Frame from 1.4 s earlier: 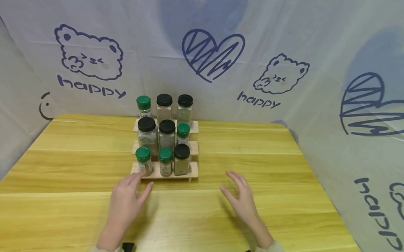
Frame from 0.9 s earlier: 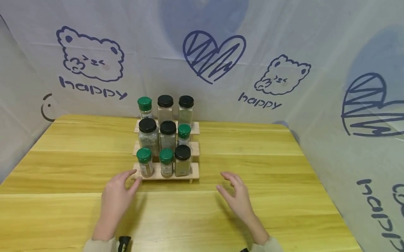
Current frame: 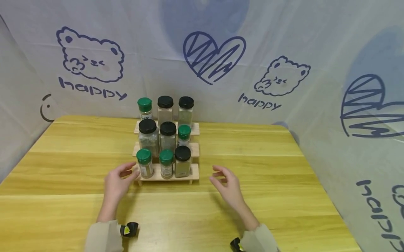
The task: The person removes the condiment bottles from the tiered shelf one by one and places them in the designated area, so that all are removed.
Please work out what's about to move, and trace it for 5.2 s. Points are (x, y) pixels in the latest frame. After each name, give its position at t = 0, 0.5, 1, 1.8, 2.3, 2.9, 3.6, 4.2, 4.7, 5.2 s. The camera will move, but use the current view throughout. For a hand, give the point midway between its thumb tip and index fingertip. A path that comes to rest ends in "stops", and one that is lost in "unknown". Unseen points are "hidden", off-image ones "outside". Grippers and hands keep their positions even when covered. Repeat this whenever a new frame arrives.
square spice jar with black lid: (182, 162) (182, 162) (182, 162) (183, 163) (192, 159) (211, 154) (209, 147) (206, 140) stops
right hand: (209, 170) (200, 157) (187, 155) (183, 156) (193, 152) (212, 148) (210, 142) (206, 135) stops

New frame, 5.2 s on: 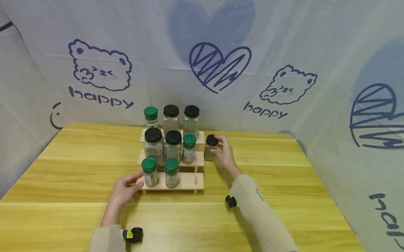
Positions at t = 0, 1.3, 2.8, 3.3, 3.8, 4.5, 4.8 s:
small spice bottle with green cap: (172, 173) (172, 173) (172, 173) (172, 173) (172, 173) (182, 172) (188, 172)
right hand: (211, 143) (220, 149) (179, 171) (171, 172) (171, 172) (180, 170) (185, 170)

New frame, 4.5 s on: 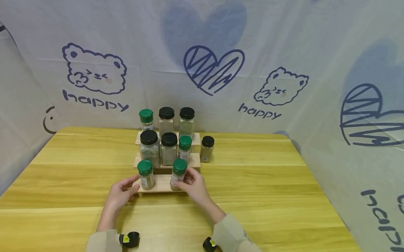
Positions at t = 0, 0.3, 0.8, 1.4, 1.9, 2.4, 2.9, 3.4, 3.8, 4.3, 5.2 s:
small spice bottle with green cap: (179, 174) (184, 174) (194, 172) (209, 164) (219, 156) (221, 152) stops
right hand: (176, 172) (181, 172) (191, 171) (205, 165) (214, 157) (216, 153) (216, 152) (217, 152) (220, 154) (223, 159) (214, 165)

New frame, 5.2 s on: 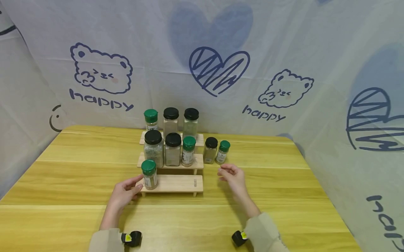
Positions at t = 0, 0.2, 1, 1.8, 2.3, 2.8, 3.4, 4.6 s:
small spice bottle with green cap: (150, 174) (150, 174) (150, 174) (150, 174) (150, 174) (149, 174) (151, 176) (173, 174)
right hand: (217, 166) (212, 166) (191, 170) (163, 170) (155, 166) (149, 168) (151, 169) (174, 166)

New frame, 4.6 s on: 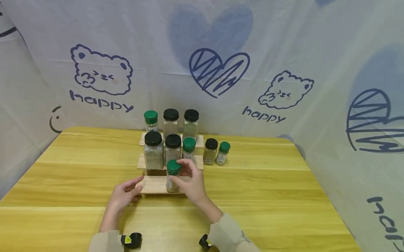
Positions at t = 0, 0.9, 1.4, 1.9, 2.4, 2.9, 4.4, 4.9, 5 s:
small spice bottle with green cap: (173, 176) (203, 175) (218, 172) (230, 170) (235, 163) (234, 158) (233, 155) stops
right hand: (173, 167) (205, 164) (220, 163) (231, 161) (236, 156) (235, 151) (234, 148) (237, 150) (238, 149)

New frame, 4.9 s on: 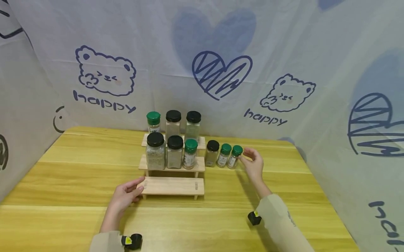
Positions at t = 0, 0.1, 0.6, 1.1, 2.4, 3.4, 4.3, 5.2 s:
small spice bottle with green cap: (190, 154) (190, 154) (190, 154) (190, 154) (191, 153) (196, 152) (218, 151) (215, 158)
right hand: (239, 151) (239, 151) (235, 152) (222, 151) (188, 150) (194, 149) (215, 148) (213, 157)

